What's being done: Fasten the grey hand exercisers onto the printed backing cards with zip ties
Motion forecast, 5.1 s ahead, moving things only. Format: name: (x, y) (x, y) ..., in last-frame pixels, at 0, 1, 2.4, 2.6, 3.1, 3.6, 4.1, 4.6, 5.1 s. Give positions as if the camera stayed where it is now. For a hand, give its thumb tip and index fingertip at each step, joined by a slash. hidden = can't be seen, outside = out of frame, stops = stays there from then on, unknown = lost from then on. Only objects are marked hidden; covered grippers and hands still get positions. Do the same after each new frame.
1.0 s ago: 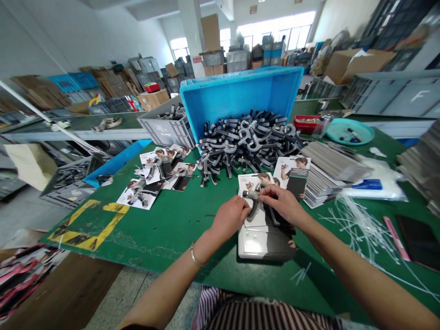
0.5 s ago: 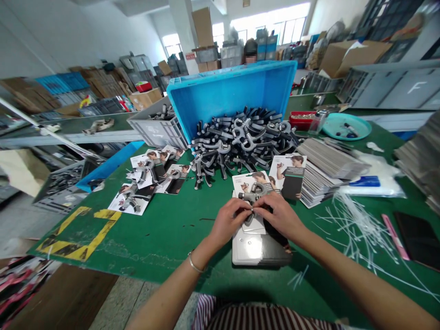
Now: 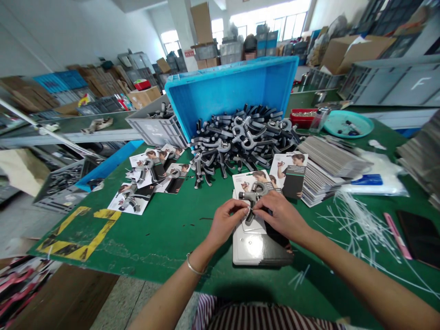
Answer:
grey hand exerciser: (253, 200) (253, 198) (130, 197) stops
printed backing card: (256, 211) (256, 208) (129, 201) stops
printed backing card: hidden hidden (265, 206) (256, 205) (245, 199) (233, 227) (246, 213) (231, 220) hidden
white zip tie: hidden hidden (333, 218) (331, 214) (333, 208) (249, 197) (244, 200) (232, 208) (227, 211)
left hand: (248, 210)/(248, 209) (250, 215)/(249, 217) (250, 211)/(238, 197) (239, 207)/(239, 202) (232, 200)/(232, 194) (220, 226)/(215, 219) (239, 212)/(233, 207) (212, 220)/(216, 218) unknown
right hand: (254, 211)/(257, 213) (252, 214)/(254, 215) (337, 218)/(340, 220) (335, 215)/(337, 218) (322, 200)/(316, 193) (248, 196)/(247, 198) (245, 197)/(246, 201) (235, 207)/(234, 207) (232, 211)/(230, 212)

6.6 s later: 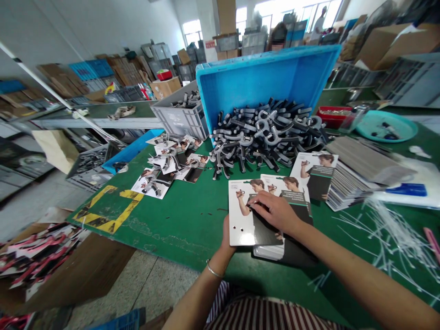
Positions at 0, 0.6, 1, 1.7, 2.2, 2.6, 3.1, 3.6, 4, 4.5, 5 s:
printed backing card: (252, 214) (251, 211) (250, 209) (259, 201) (271, 210) (268, 203) (266, 205) (272, 207) (272, 210) stops
white zip tie: hidden hidden hidden (351, 225) (341, 227) (345, 219) (279, 195) (255, 194) (245, 201) (241, 207) (249, 203)
right hand: (253, 205)/(251, 206) (255, 207)/(249, 206) (252, 206)/(251, 206) (360, 227)/(360, 228) (352, 228)/(346, 228) (352, 218)/(341, 209) (285, 196)/(280, 197) (258, 197)/(261, 199) (252, 198)/(253, 200) (251, 197)/(251, 199) (253, 198)/(250, 199)

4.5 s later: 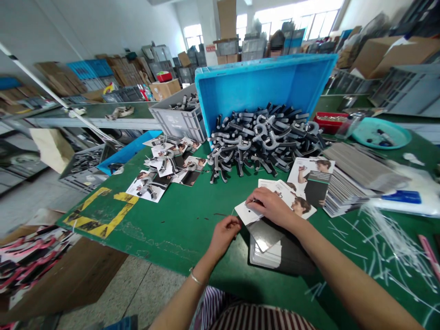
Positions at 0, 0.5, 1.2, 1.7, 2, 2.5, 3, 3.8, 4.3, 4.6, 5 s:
grey hand exerciser: hidden hidden hidden hidden hidden (283, 195) (279, 221) (282, 218) (280, 216) (281, 218) (281, 220)
printed backing card: (268, 218) (267, 218) (271, 217) (272, 218) (277, 226) (283, 227) (283, 227) (287, 230) (283, 230) (283, 232) (284, 234)
white zip tie: hidden hidden hidden (274, 229) (283, 234) hidden hidden (279, 215) (279, 215) (279, 219) (291, 224)
white zip tie: (237, 213) (246, 208) (243, 206) (271, 238) (282, 242) (289, 245) (297, 247) hidden hidden hidden hidden
left hand: (241, 227)/(241, 227) (248, 216)/(250, 209) (237, 203)/(236, 198) (259, 235)/(250, 218) (266, 243)/(255, 223) (264, 206)/(260, 185) (262, 210)/(269, 205) (278, 209)/(282, 208) (277, 208)/(279, 209) stops
right hand: (248, 203)/(247, 205) (250, 203)/(246, 204) (249, 206)/(248, 208) (282, 164)/(282, 161) (269, 159)/(271, 156) (317, 204)/(304, 222) (303, 237)/(296, 230) (308, 248)/(288, 246) (286, 259)/(289, 250) (289, 260)/(290, 253) (310, 234)/(310, 236)

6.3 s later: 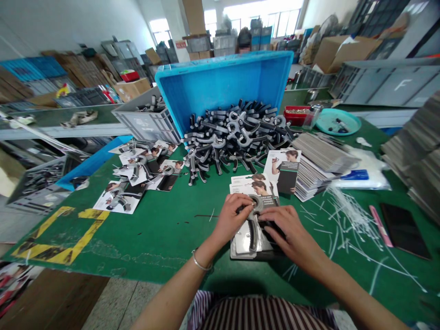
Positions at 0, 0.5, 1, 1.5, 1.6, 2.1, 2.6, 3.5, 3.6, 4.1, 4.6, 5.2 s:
grey hand exerciser: (254, 211) (255, 212) (255, 212) (255, 215) (255, 215) (258, 208) (253, 213) (253, 218) (255, 218) (260, 217) stops
printed backing card: (254, 223) (255, 224) (256, 224) (255, 225) (256, 225) (260, 221) (258, 222) (254, 226) (256, 225) (262, 227) stops
white zip tie: hidden hidden hidden hidden hidden hidden (246, 239) (253, 247) (254, 241) (260, 235) (261, 239) (261, 240)
left hand: (253, 207)/(255, 207) (253, 207)/(256, 206) (254, 207)/(257, 207) (253, 203)/(253, 205) (256, 203)/(255, 206) (264, 242)/(258, 226) (241, 235)/(245, 228) (243, 239)/(248, 241) (245, 239)/(251, 240) (254, 237)/(255, 235) (257, 240)/(258, 238) (258, 241)/(259, 240)
right hand: (267, 226)/(258, 221) (260, 212)/(260, 217) (258, 213)/(258, 218) (260, 208)/(257, 206) (261, 210)/(257, 202) (266, 209)/(261, 202) (254, 239)/(254, 240) (266, 253)/(262, 254) (268, 246)/(264, 250) (267, 240)/(267, 243) stops

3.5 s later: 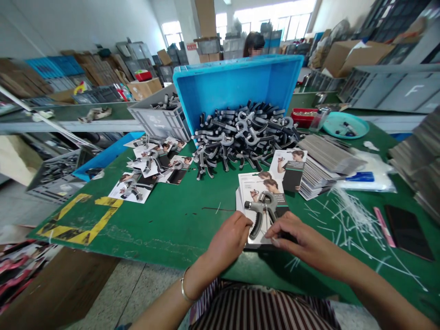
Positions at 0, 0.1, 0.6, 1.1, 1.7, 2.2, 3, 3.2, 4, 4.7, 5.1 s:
grey hand exerciser: (261, 207) (263, 207) (267, 207) (267, 207) (268, 207) (268, 206) (250, 190) (247, 185) (151, 155) (141, 169) (141, 169)
printed backing card: (263, 213) (264, 212) (268, 214) (267, 214) (268, 214) (268, 214) (257, 190) (252, 188) (154, 160) (146, 167) (146, 167)
white zip tie: (260, 234) (261, 229) (267, 224) (268, 228) (268, 228) (264, 225) hidden hidden hidden hidden hidden
white zip tie: hidden hidden hidden hidden hidden hidden hidden hidden (331, 211) (301, 213) (264, 200)
left hand: (250, 227)/(255, 229) (253, 227)/(258, 228) (261, 225)/(262, 224) (264, 228)/(264, 227) (265, 229)/(266, 229) (262, 228)/(265, 230) (240, 203)/(240, 199) (237, 200)/(236, 197) (158, 166)/(142, 157) (277, 218)/(284, 204) (263, 203)/(265, 207)
right hand: (273, 238)/(268, 240) (274, 233)/(271, 237) (274, 228)/(273, 231) (272, 228)/(275, 234) (272, 228)/(274, 232) (267, 228)/(269, 229) (244, 199)/(243, 201) (249, 203)/(246, 205) (335, 216)/(334, 215) (311, 216)/(312, 219) (271, 196)/(266, 196)

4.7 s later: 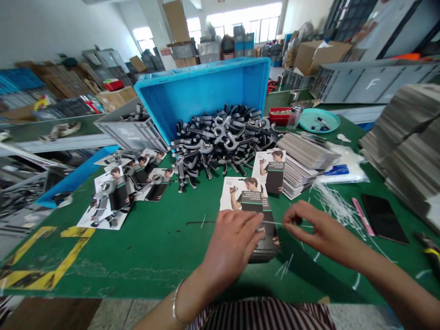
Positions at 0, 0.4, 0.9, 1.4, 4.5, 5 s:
printed backing card: (243, 199) (243, 199) (239, 207) (233, 192) (206, 211) (219, 205)
stack of printed backing cards: (261, 246) (261, 246) (246, 245) (238, 221) (245, 209) (245, 209)
white zip tie: (278, 224) (240, 215) (265, 279) (255, 236) (211, 205) (233, 191)
left hand: (254, 233)/(261, 216) (238, 218)/(242, 222) (227, 221)/(223, 208) (220, 204)/(220, 199) unknown
right hand: (288, 225)/(290, 227) (245, 210)/(242, 210) (261, 295)/(255, 298) (250, 237)/(247, 240) (215, 209)/(212, 208) (236, 196)/(235, 198)

